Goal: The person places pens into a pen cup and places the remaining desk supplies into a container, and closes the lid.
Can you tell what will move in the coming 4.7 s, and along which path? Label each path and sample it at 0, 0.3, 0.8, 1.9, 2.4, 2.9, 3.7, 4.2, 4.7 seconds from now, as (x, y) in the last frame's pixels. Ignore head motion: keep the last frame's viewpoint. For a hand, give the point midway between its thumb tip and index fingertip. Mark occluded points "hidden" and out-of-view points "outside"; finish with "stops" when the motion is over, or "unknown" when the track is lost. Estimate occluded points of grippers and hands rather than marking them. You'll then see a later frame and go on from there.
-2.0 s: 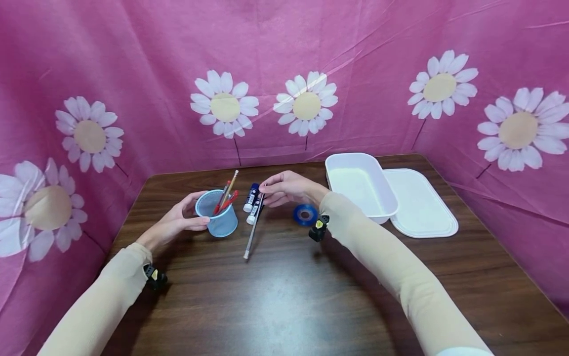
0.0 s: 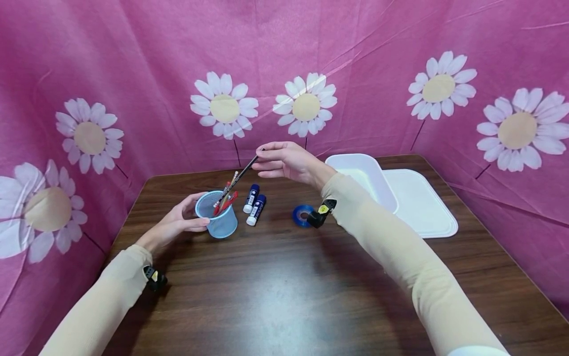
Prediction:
black pencil: (238, 178) (235, 183) (227, 194) (228, 198) (230, 197) stops
left hand: (211, 209) (211, 209) (211, 208) (211, 209) (211, 209) (211, 209) (208, 199) (229, 193) (270, 214)
right hand: (261, 151) (256, 158) (246, 168) (244, 181) (245, 184) (247, 189) (259, 199) (302, 195) (373, 186)

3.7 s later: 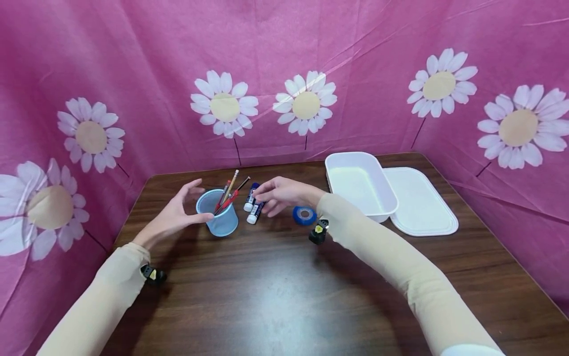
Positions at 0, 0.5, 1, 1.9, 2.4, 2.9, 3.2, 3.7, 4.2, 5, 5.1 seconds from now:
blue and white glue stick: (256, 210) (256, 210) (256, 210) (264, 205) (278, 211) (281, 211) (288, 208) (290, 216) (302, 222) (333, 188) (338, 184)
left hand: (208, 197) (229, 191) (270, 213) (274, 205) (286, 210) (286, 208) (288, 202) (294, 216) (307, 220) (338, 192) (343, 187)
right hand: (259, 198) (302, 193) (373, 184) (399, 191) (395, 192) unknown

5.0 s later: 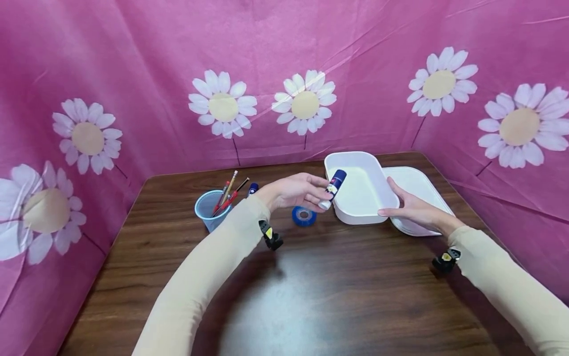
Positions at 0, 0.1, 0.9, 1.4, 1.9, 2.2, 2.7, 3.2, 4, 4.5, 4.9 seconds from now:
blue and white glue stick: (333, 189) (338, 184) (360, 168) (365, 173) (371, 183) (368, 187) (372, 197) (376, 201) stops
left hand: (338, 192) (343, 187) (374, 172) (379, 178) (383, 188) (381, 193) (386, 203) (381, 203) (381, 198) (375, 189) (354, 182)

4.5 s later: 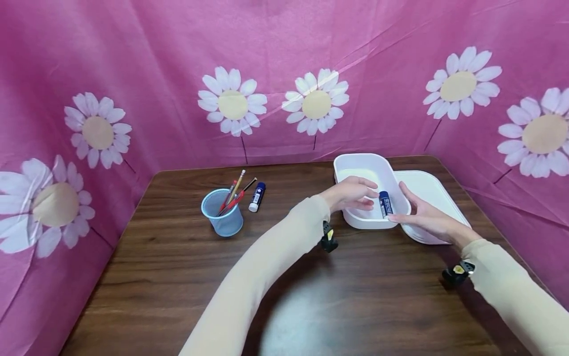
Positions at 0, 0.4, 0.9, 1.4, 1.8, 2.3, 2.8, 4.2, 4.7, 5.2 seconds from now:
left hand: (386, 193) (365, 186) (336, 199) (311, 201) (310, 202) (314, 200) (320, 213) (321, 213) (315, 204) (318, 203)

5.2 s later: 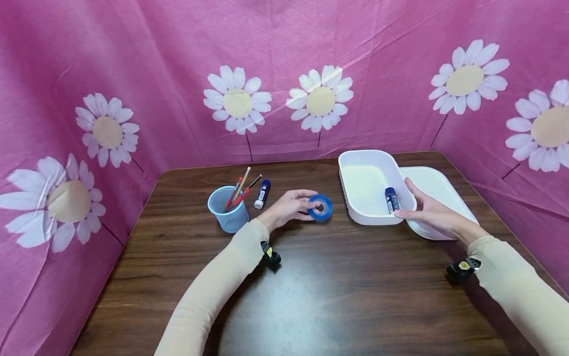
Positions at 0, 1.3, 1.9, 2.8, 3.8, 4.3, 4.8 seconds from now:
blue tape roll: (320, 208) (339, 205) (351, 195) (363, 178) (380, 193) (377, 200) (376, 201)
left hand: (323, 200) (343, 194) (352, 187) (363, 171) (388, 185) (384, 190) (381, 192)

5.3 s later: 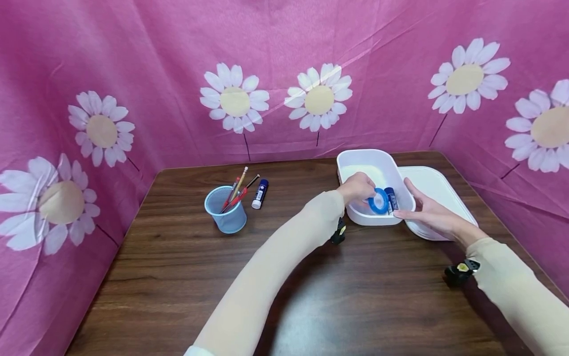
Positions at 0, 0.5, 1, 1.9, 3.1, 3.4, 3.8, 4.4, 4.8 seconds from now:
left hand: (383, 193) (381, 195) (382, 192) (388, 179) (311, 172) (299, 178) (279, 174) (278, 178) (274, 173)

